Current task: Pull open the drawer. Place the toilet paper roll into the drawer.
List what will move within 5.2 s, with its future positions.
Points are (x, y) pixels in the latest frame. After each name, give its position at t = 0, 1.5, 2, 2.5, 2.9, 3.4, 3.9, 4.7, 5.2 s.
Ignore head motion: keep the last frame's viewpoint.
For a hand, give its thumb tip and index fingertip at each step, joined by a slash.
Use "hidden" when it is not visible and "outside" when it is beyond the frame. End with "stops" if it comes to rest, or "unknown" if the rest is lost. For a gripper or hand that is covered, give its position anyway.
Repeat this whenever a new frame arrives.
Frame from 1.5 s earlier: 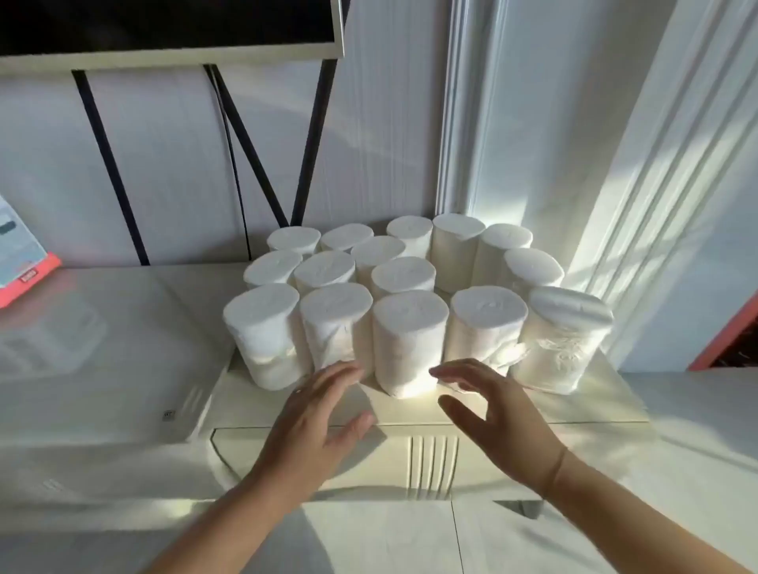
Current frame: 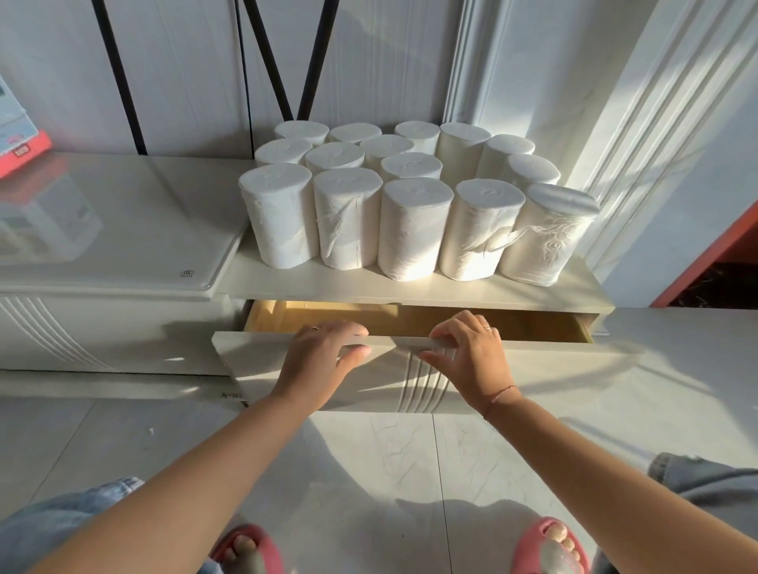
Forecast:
wooden drawer with white front: (420, 355) (425, 433) (418, 427) stops
white toilet paper roll: (413, 230) (413, 230) (413, 230) (413, 230) (412, 225) (346, 352) (350, 383) (286, 350) (284, 344)
left hand: (363, 347)/(362, 334) (370, 523)/(364, 496) (348, 427)/(346, 386) (294, 353)/(271, 316) (298, 351)/(270, 312) (295, 348)/(271, 313) (295, 345)/(273, 316) (291, 340)/(276, 306) (292, 344)/(276, 309)
right hand: (419, 354)/(432, 340) (442, 525)/(456, 504) (413, 396)/(436, 351) (387, 247)/(449, 220) (382, 238)/(447, 209) (335, 397)/(364, 319) (345, 412)/(369, 349) (299, 345)/(301, 358) (332, 240)/(383, 215)

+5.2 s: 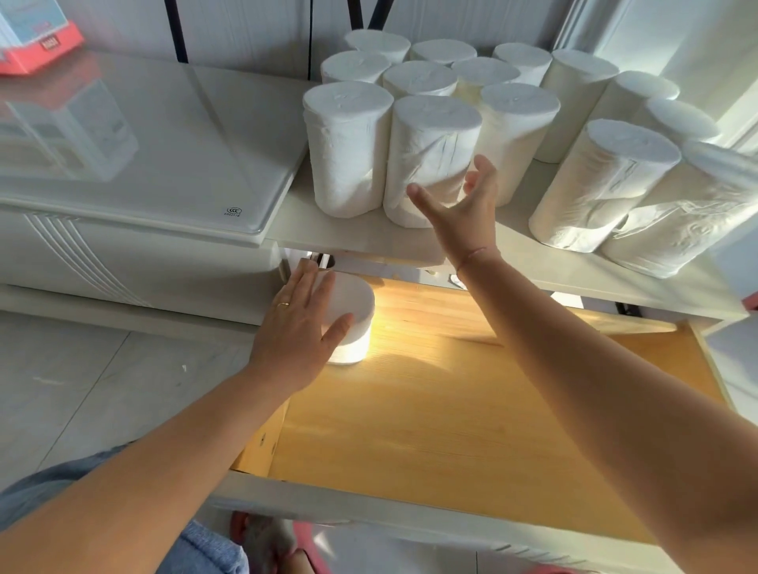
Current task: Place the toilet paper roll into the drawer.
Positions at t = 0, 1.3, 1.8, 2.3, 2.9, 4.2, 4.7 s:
white toilet paper roll: (429, 160) (428, 369) (367, 377) (331, 374) stops
white toilet paper roll: (348, 149) (348, 149) (348, 149) (348, 149) (335, 145) (417, 391) (358, 440)
right hand: (408, 189)/(471, 164) (434, 413)/(428, 338) (378, 375)/(375, 358) (338, 358)/(341, 370) (298, 169)/(386, 123) (428, 424)/(416, 351) (370, 432)/(364, 434)

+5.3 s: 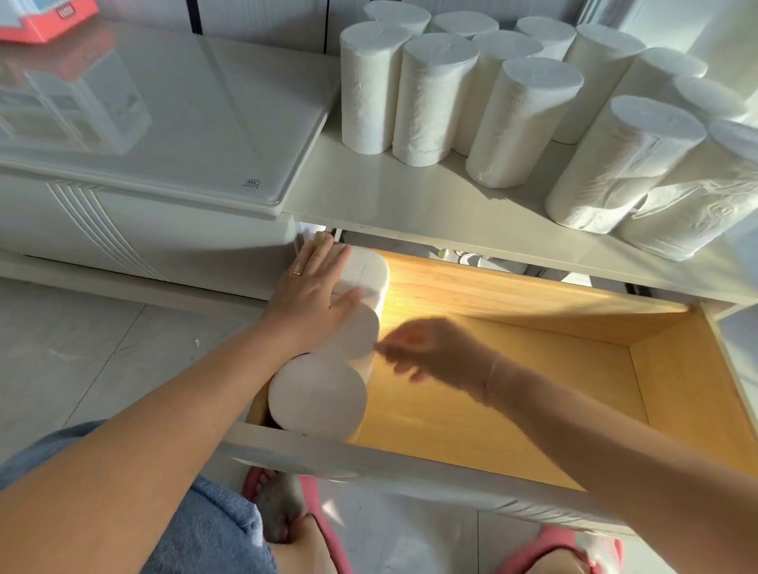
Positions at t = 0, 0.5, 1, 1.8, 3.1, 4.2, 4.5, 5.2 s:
white toilet paper roll: (622, 163) (622, 163) (589, 148) (464, 322) (427, 302) (433, 294) stops
white toilet paper roll: (522, 123) (522, 123) (522, 123) (522, 123) (522, 123) (523, 121) (529, 176) (504, 327)
left hand: (359, 283)/(347, 239) (372, 285)/(362, 241) (395, 286)/(378, 240) (394, 296)/(380, 248) (401, 299)/(395, 251) (406, 302)/(404, 252) stops
right hand: (372, 346)/(381, 351) (571, 185)/(653, 186) (543, 164)/(638, 140) (438, 353)/(474, 289) (432, 321)/(454, 265) (487, 127)/(556, 95) (494, 205)/(542, 146) (483, 364)/(519, 298)

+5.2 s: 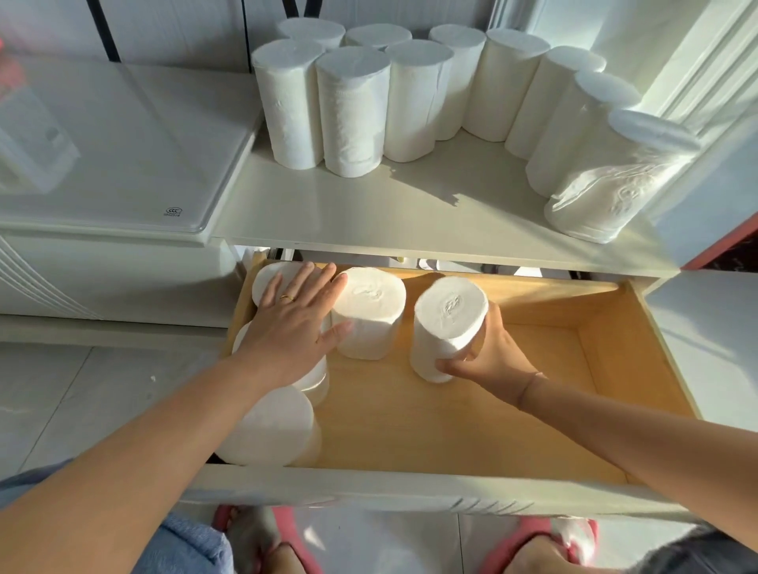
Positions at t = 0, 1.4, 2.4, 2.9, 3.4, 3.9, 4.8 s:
white toilet paper roll: (447, 328) (368, 362) stops
white toilet paper roll with wrinkled sheet: (619, 176) (619, 176) (519, 264) (459, 385) (452, 426) (357, 429) (357, 430)
left hand: (349, 316)/(343, 265) (367, 322)/(361, 270) (389, 329)/(382, 279) (388, 333)/(382, 277) (385, 334)/(382, 278) (383, 331)/(381, 276) (388, 327)/(382, 274)
right hand: (434, 366)/(463, 296) (568, 218)/(617, 218) (507, 331)/(493, 262) (478, 428)/(456, 381) (470, 391)/(453, 404) (384, 416)/(381, 425) (550, 126)/(606, 122)

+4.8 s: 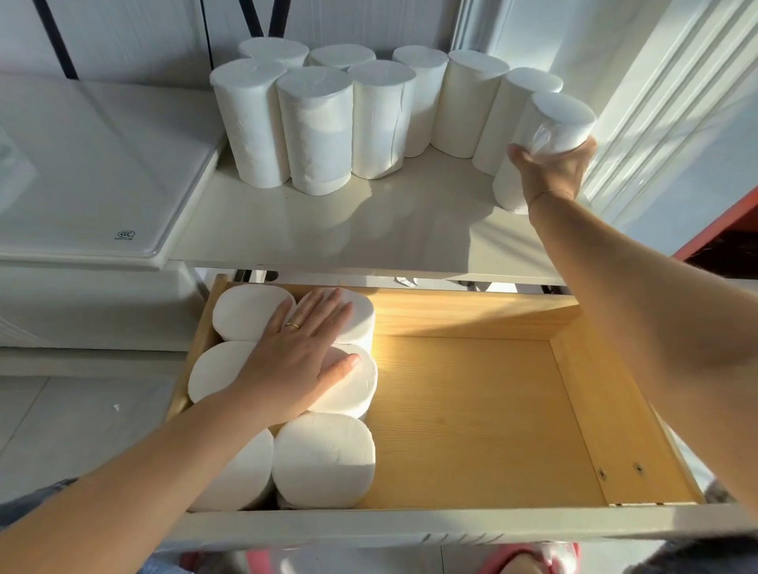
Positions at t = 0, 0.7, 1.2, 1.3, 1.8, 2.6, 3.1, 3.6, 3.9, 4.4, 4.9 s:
white toilet paper roll: (544, 150) (465, 265) (426, 351) (426, 352) (411, 335) (412, 326) stops
white toilet paper roll: (380, 120) (380, 120) (380, 120) (380, 120) (380, 120) (380, 120) (381, 118) (457, 203) (522, 310) (491, 364) (479, 378)
left hand: (354, 349)/(350, 293) (357, 348)/(352, 297) (360, 351)/(354, 295) (358, 354)/(355, 294) (365, 354)/(363, 295) (360, 336)/(358, 283) (361, 332)/(359, 283) (361, 333)/(357, 283) (360, 342)/(357, 291) (362, 343)/(363, 288) (379, 361)/(380, 315)
right hand: (512, 144)/(565, 140) (457, 298)/(450, 244) (436, 390)/(432, 318) (433, 391)/(431, 332) (407, 326)/(404, 332) (366, 138)/(424, 99) (353, 136)/(411, 104) (432, 242)/(470, 190) (509, 360)/(509, 277) (488, 414)/(487, 335) (486, 362)/(479, 349)

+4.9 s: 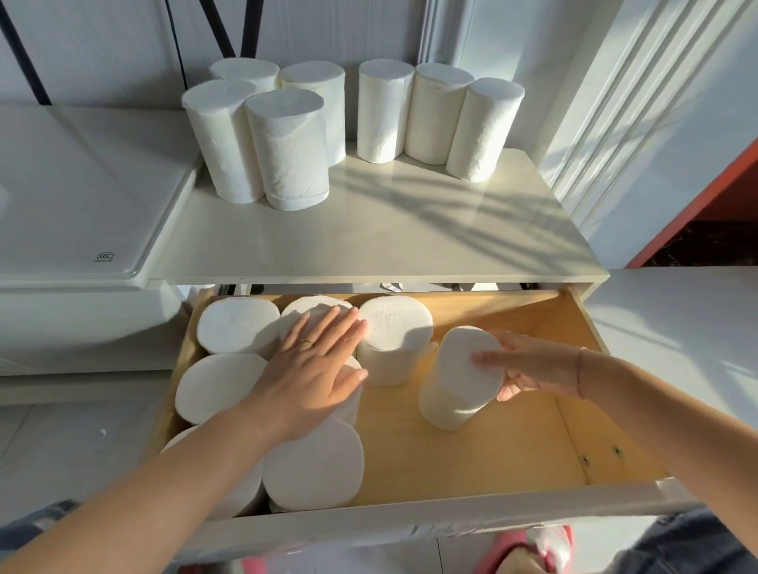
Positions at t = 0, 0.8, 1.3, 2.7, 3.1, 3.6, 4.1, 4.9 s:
white toilet paper roll: (462, 376) (399, 390) stops
white toilet paper roll: (289, 149) (289, 149) (289, 149) (497, 322) (476, 352) (484, 388) (435, 459) (410, 458)
left hand: (363, 366)/(363, 321) (383, 408)/(372, 315) (355, 353)/(350, 299) (377, 376)/(377, 326) (377, 378)/(379, 320) (378, 378)/(379, 321) (376, 380)/(379, 323) (428, 368)/(431, 313)
right hand: (468, 360)/(462, 349) (407, 377)/(408, 383) (306, 225)/(357, 175) (491, 354)/(494, 274) (470, 387)/(483, 313) (488, 369)/(473, 354) (453, 453)/(448, 440) (483, 193)/(503, 188)

